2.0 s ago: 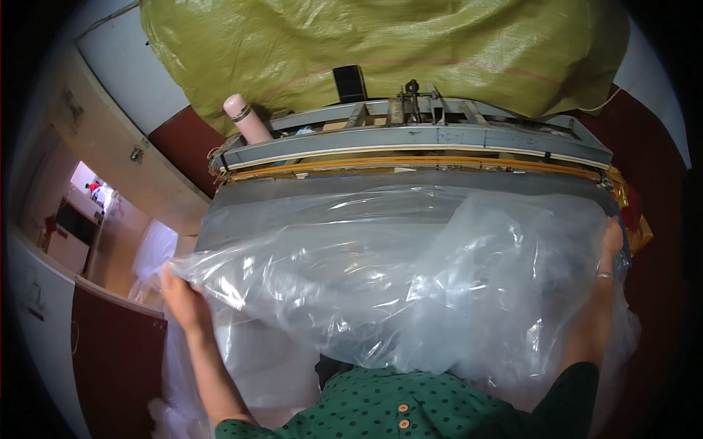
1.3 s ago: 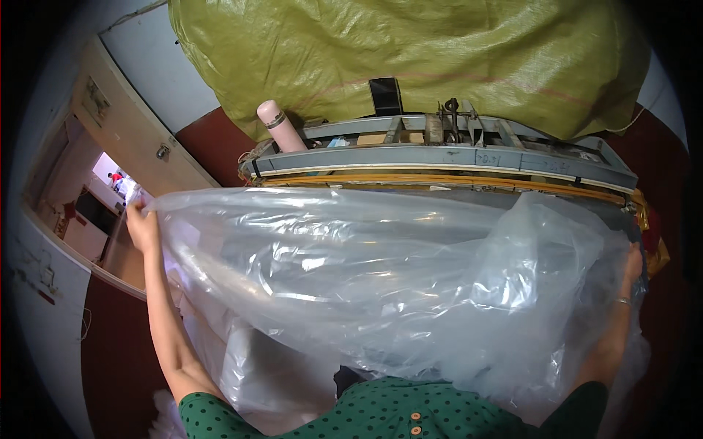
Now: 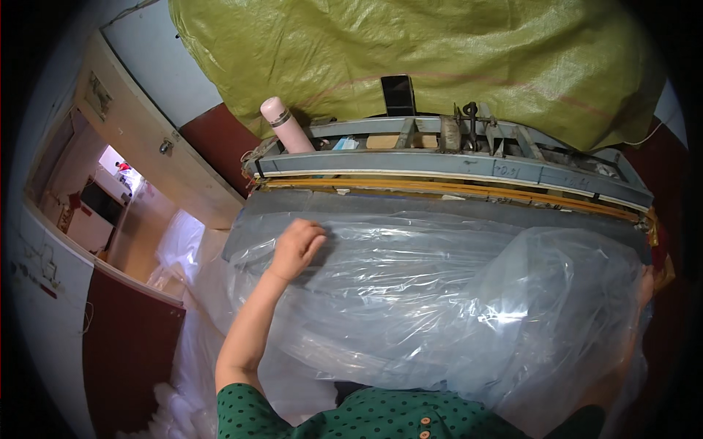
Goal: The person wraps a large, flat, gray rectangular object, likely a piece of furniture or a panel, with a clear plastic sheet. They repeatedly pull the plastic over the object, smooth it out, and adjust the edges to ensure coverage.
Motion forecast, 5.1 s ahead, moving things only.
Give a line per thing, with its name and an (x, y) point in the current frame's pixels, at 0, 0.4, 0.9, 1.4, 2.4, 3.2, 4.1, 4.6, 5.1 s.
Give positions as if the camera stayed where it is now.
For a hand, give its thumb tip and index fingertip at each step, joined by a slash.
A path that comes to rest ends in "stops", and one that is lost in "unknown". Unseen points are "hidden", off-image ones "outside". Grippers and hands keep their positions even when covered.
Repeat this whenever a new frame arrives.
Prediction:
clear plastic sheet: (456, 307) (455, 307) (456, 306) (465, 305) (490, 282) (455, 287) (437, 294) (513, 320) (473, 316)
left hand: (323, 241)/(320, 231) (314, 234)/(311, 231) (322, 214)/(322, 214) (332, 201)/(329, 202) (290, 180)/(291, 188) (287, 190)/(286, 190) (274, 285)/(253, 258) (395, 371)/(392, 346) (285, 309)/(303, 305)
right hand: (644, 269)/(644, 273) (645, 268)/(644, 272) (644, 262)/(643, 267) (652, 273)/(650, 274) (624, 215)/(624, 222) (632, 200)/(635, 198) (535, 228)/(538, 232) (648, 275)/(650, 276) (641, 269)/(641, 268)

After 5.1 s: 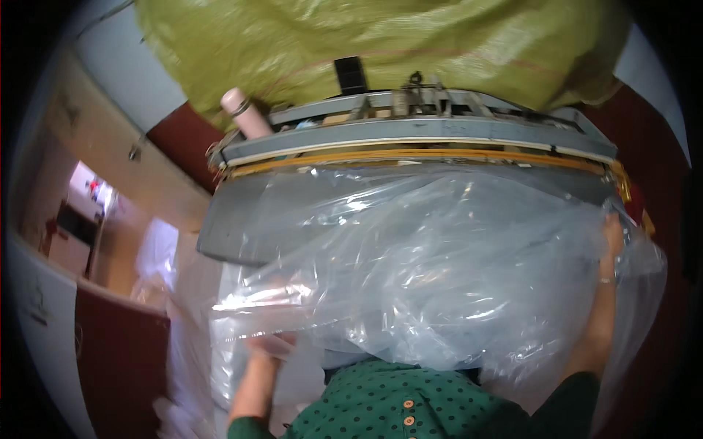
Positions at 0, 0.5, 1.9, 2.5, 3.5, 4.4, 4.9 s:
clear plastic sheet: (439, 274) (474, 283) (429, 256) (427, 256) (467, 260) (460, 237) (459, 234)
left hand: (257, 294)/(274, 287) (141, 259)/(138, 247) (271, 181)/(271, 181) (303, 208)/(302, 207) (231, 168)/(235, 169) (238, 179)/(239, 185) (232, 185)/(232, 187)
right hand: (609, 213)/(610, 213) (603, 212)/(605, 213) (622, 235)/(623, 239) (632, 310)/(628, 313) (643, 224)/(642, 229) (594, 168)/(595, 172) (602, 174)/(604, 173)

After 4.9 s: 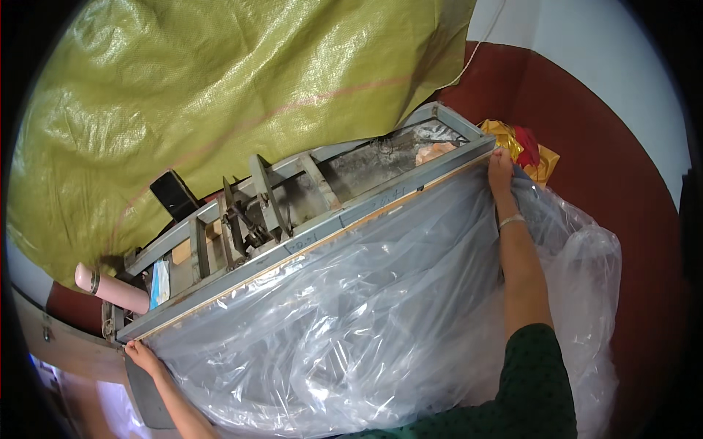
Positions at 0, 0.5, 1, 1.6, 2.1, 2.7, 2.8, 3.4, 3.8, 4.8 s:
clear plastic sheet: (362, 318) (361, 308) (403, 335) (588, 334) (494, 353) stops
clear plastic sheet: hidden hidden hidden hidden outside outside outside outside outside (392, 378)
left hand: (135, 340)/(135, 341) (137, 364)/(134, 364) (155, 395)/(153, 392) (162, 380)/(161, 374) (176, 418)/(173, 412) outside outside outside outside outside
right hand: (492, 154)/(495, 152) (509, 272)/(516, 260) (414, 349)/(407, 338) (660, 337)/(665, 332) (502, 329)/(502, 325) (396, 343)/(390, 326) (392, 347)/(384, 330) outside/(248, 428) (309, 438)/(312, 431) (600, 243)/(602, 235)

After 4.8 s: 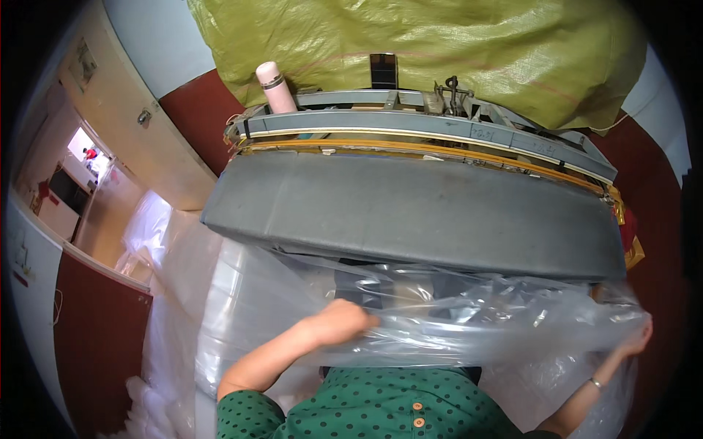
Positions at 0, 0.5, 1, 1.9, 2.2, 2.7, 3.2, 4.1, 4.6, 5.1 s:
clear plastic sheet: (439, 318) (390, 233) (426, 232) (426, 241) (421, 241) (344, 266) (274, 280) (247, 321) (422, 270) (455, 296)
left hand: (355, 329)/(357, 324) (134, 162)/(132, 164) (253, 181)/(244, 170) (223, 187)/(212, 185) (196, 195)/(192, 196) (204, 350)/(192, 347) (216, 420)/(214, 421) (164, 151)/(168, 152) (216, 147)/(218, 150) (277, 189)/(273, 196)
right hand: (640, 315)/(643, 310) (562, 237)/(562, 236) (600, 190)/(600, 177) (571, 219)/(583, 214) (570, 216)/(581, 209) (570, 202)/(576, 195) (559, 173)/(564, 162) (292, 341)/(283, 323) (611, 292)/(607, 288) (569, 397)/(574, 397)

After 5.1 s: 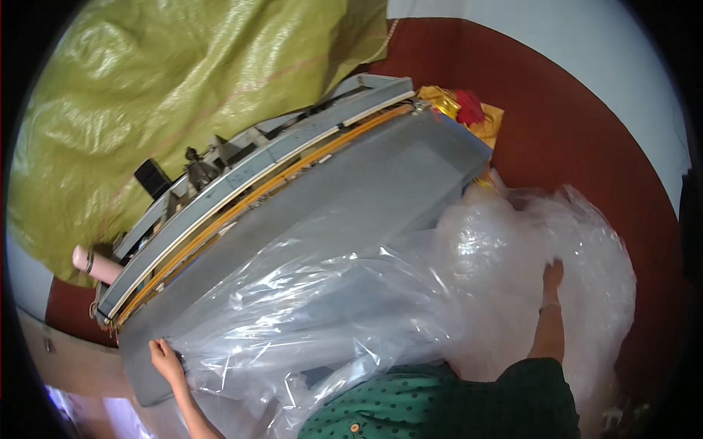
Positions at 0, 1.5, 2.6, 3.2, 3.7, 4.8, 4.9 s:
clear plastic sheet: (351, 307) (346, 288) (238, 366) (280, 352) (284, 341) (286, 268) (282, 263)
left hand: (162, 339)/(165, 345) (175, 321)/(179, 329) (109, 432)/(110, 432) (163, 386)/(153, 378) (172, 350)/(160, 339) (129, 327)/(133, 330) (126, 323)/(130, 327)
right hand: (549, 266)/(553, 261) (444, 149)/(453, 149) (443, 130)/(448, 128) (484, 136)/(486, 135) (491, 135)/(492, 135) (422, 110)/(423, 113) (411, 107)/(413, 111)

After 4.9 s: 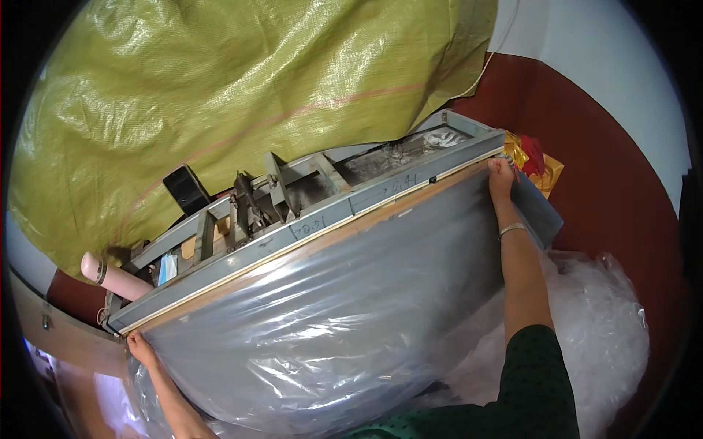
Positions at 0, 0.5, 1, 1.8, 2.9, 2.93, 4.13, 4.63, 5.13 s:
clear plastic sheet: (335, 318) (325, 323) (305, 359) outside (359, 387) (360, 388) (428, 352) (320, 409) (325, 384)
left hand: (134, 329)/(138, 334) (132, 339)/(132, 342) (135, 342)/(136, 342) outside (137, 384)/(138, 381) (145, 382)/(140, 372) (413, 382)/(418, 371) (127, 435)/(125, 432) (193, 405)/(184, 396)
right hand: (491, 160)/(492, 165) (500, 157)/(500, 158) (506, 162)/(506, 158) (231, 389)/(233, 382) (547, 189)/(551, 194) (549, 192)/(552, 196) (528, 190)/(533, 193) (530, 187)/(534, 183) (531, 187)/(535, 180)

